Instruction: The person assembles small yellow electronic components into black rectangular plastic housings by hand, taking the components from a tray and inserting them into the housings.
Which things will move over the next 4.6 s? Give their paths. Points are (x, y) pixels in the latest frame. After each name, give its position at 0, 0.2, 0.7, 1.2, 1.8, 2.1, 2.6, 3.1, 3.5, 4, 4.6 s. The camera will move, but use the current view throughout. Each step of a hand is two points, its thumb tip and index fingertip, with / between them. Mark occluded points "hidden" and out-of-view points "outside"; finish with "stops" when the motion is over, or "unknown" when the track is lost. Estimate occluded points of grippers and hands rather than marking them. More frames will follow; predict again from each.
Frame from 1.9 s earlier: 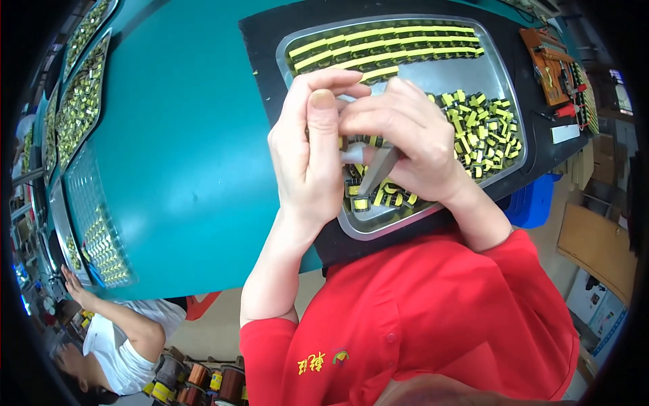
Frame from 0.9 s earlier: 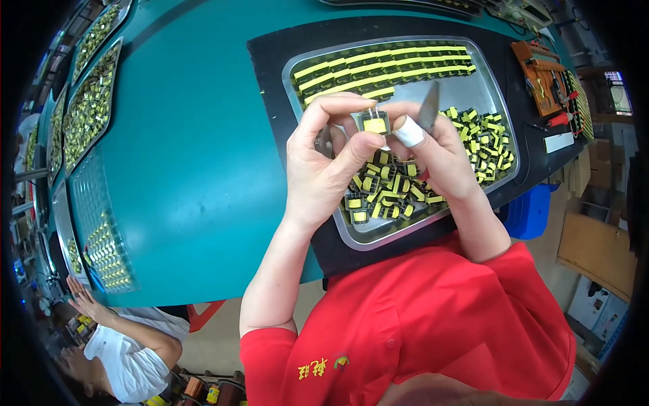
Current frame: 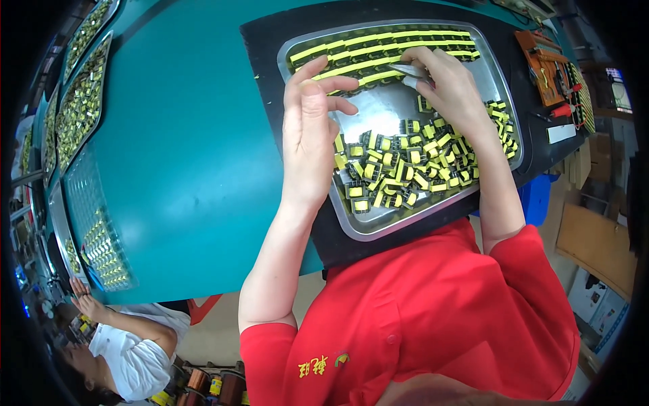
red-handled pliers: (411, 71) (411, 68) (404, 85) (411, 79) (439, 93) (422, 92) (438, 102) (414, 97) (420, 95) (420, 114) (423, 91)
dark flat rectangular plate: hidden hidden hidden hidden (335, 126) (359, 120) (328, 120) (322, 125) (318, 129) (332, 127) (340, 127)
yellow and black component: hidden hidden hidden hidden (422, 101) (387, 113) (360, 95) (375, 98) (381, 97) (382, 101) (388, 108)
left hand: (311, 78)/(324, 59) (312, 73)/(330, 57) (304, 92)/(331, 74) (306, 85)/(340, 70) (369, 110)/(362, 74) (386, 129)/(382, 91) (370, 107)/(360, 84) (367, 114)/(371, 69) (373, 116)/(357, 87) (382, 109)/(373, 85) (382, 113)/(385, 84)
right hand: (422, 80)/(409, 59) (422, 75)/(410, 54) (416, 89)/(408, 72) (419, 84)/(413, 65) (437, 108)/(425, 93) (404, 110)/(380, 89) (397, 118)/(386, 97) (378, 117)/(366, 88) (402, 103)/(358, 99) (383, 117)/(392, 91) (405, 109)/(375, 104)

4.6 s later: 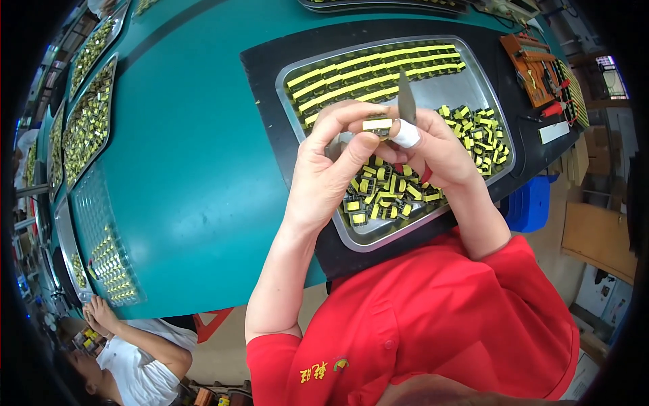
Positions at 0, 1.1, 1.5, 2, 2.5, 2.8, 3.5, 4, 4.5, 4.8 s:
red-handled pliers: (408, 110) (398, 148) (378, 152) (420, 142) (436, 106) (417, 92) (444, 80) (442, 98) (412, 107) (435, 106)
dark flat rectangular plate: (335, 148) (326, 162) hidden hidden hidden hidden hidden hidden hidden hidden
yellow and black component: (377, 128) (324, 172) (348, 153) (380, 129) (411, 92) (409, 95) (405, 89) stops
yellow and black component: hidden hidden hidden hidden hidden hidden hidden (415, 112) (391, 138) (367, 121)
left hand: (371, 133)/(373, 106) (227, 120)/(342, 66) (326, 116)/(339, 83) (303, 112)/(303, 86) (354, 116)/(333, 92) (337, 110)/(332, 92) (336, 110)/(335, 93) (366, 136)/(341, 86) (395, 154)/(383, 119) (357, 119)/(381, 120)
right hand: (392, 128)/(366, 125) (376, 162)/(360, 137) (361, 165)/(351, 141) (387, 141)/(383, 116) (422, 109)/(415, 82) (425, 103)/(416, 80) (441, 95)/(434, 77) (426, 113)/(420, 104) (403, 117)/(381, 126) (404, 116)/(388, 116)

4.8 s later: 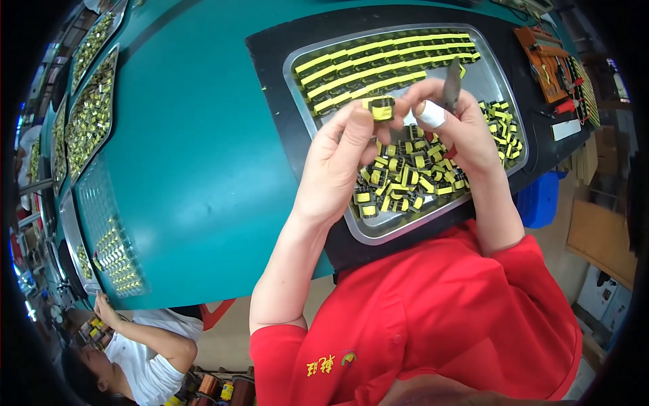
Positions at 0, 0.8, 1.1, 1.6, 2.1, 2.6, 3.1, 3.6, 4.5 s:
red-handled pliers: (451, 96) (427, 101) (460, 98) (388, 125) (401, 127) (411, 135) (407, 135) (414, 136) (451, 115)
yellow and black component: (380, 110) (377, 111) (329, 122) (356, 130) (367, 138) (372, 140) (377, 141) (390, 153) (391, 135)
left hand: (370, 107)/(394, 109) (355, 95)/(386, 100) (307, 92)/(338, 128) (338, 116)/(350, 131) (361, 126)/(353, 133) (379, 136)/(366, 137) (373, 130)/(367, 136) (387, 137)/(376, 144) (394, 133)/(384, 119)
right hand: (419, 105)/(402, 104) (384, 131)/(373, 91) (428, 108)/(402, 109) (395, 119)/(372, 94) (420, 115)/(390, 93) (424, 107)/(400, 94) (420, 113)/(397, 101) (435, 114)/(406, 97) (415, 132)/(386, 97)

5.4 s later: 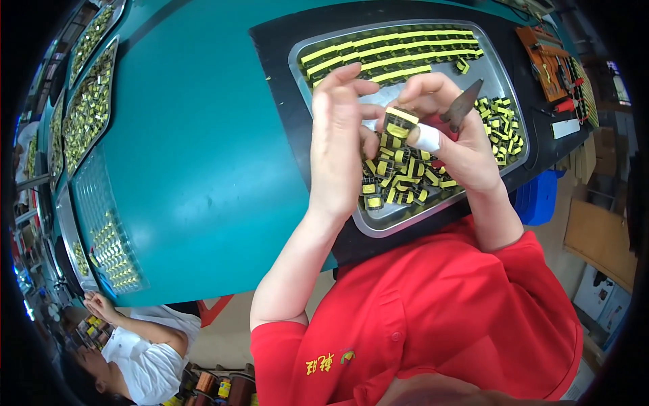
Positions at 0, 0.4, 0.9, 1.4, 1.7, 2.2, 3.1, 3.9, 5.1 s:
red-handled pliers: (459, 110) (448, 128) (444, 134) (413, 165) (396, 146) (413, 172) (483, 196) (526, 179) (500, 170)
dark flat rectangular plate: hidden (352, 139) (354, 140) (354, 144) hidden hidden (395, 146) (432, 178) hidden
yellow and black component: (400, 124) (389, 132) (387, 134) (372, 142) (368, 142) (393, 139) (444, 135) (446, 146) (508, 170)
left hand: (334, 86)/(357, 71) (262, 91)/(365, 57) (264, 96)/(379, 59) (260, 95)/(366, 48) (319, 90)/(357, 59) (351, 99)/(325, 45) (432, 147)/(435, 111) (454, 158)/(445, 121) (508, 165)/(508, 158)
right hand: (407, 133)/(399, 87) (398, 151)/(386, 115) (401, 143)/(387, 119) (380, 159)/(373, 118) (380, 154)/(369, 121) (372, 153)/(372, 127) (451, 140)/(492, 127) (506, 193)/(492, 193) (498, 147)/(503, 126)

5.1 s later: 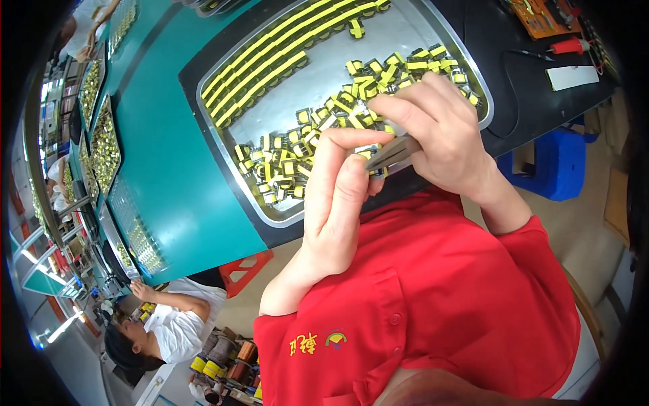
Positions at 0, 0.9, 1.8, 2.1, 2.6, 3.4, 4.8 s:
red-handled pliers: (394, 152) (399, 148) (434, 140) (425, 144) (424, 189) (325, 46) (400, 109)
yellow and black component: (369, 159) (363, 155) (333, 144) (326, 137) (333, 146) hidden (315, 49)
yellow and black component: (356, 28) (356, 28) (356, 28) (356, 28) (356, 28) hidden (356, 143)
left hand: (354, 156)/(381, 140) (344, 154)/(370, 136) (331, 156)/(323, 121) (327, 152)/(319, 118) (352, 159)/(319, 121) (262, 150)/(270, 116) (361, 157)/(345, 131)
right hand: (405, 119)/(377, 96) (422, 121)/(380, 101) (406, 128)/(384, 113) (413, 136)/(378, 120) (387, 146)/(373, 134) (348, 44)/(330, 31) (371, 147)/(361, 125)

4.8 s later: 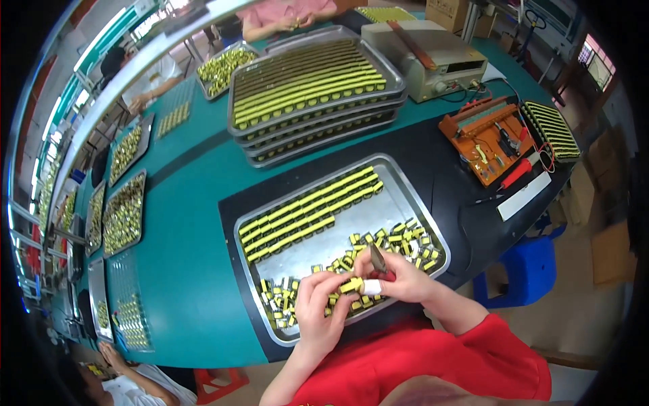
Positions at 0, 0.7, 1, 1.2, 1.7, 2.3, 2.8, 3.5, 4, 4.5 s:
red-handled pliers: (380, 264) (392, 249) (392, 258) (398, 261) (378, 268) (378, 276) (364, 303) (402, 283) (379, 261) (347, 205)
dark flat rectangular plate: hidden (341, 286) (341, 295) (341, 301) (324, 293) (325, 295) (323, 300) (318, 292) (315, 287) (298, 293)
yellow and black component: (351, 286) (368, 266) (375, 285) (378, 293) (344, 285) (347, 290) (338, 299) (360, 282) (344, 274) hidden
left hand: (353, 295)/(345, 278) (364, 276)/(361, 261) (366, 297)/(376, 275) (367, 300)/(372, 276) (270, 265)/(324, 233) (270, 269)/(324, 236) (272, 281)/(315, 238) (281, 277)/(267, 249) (336, 277)/(314, 246) (310, 278)/(296, 251)
right hand: (361, 288)/(356, 274) (380, 264)/(370, 263) (380, 284)/(360, 271) (382, 300)/(369, 278) (356, 292)/(345, 276) (368, 292)/(348, 279) (354, 296)/(340, 285) (356, 295)/(354, 277) (363, 275)/(353, 258) (359, 208)/(350, 196)

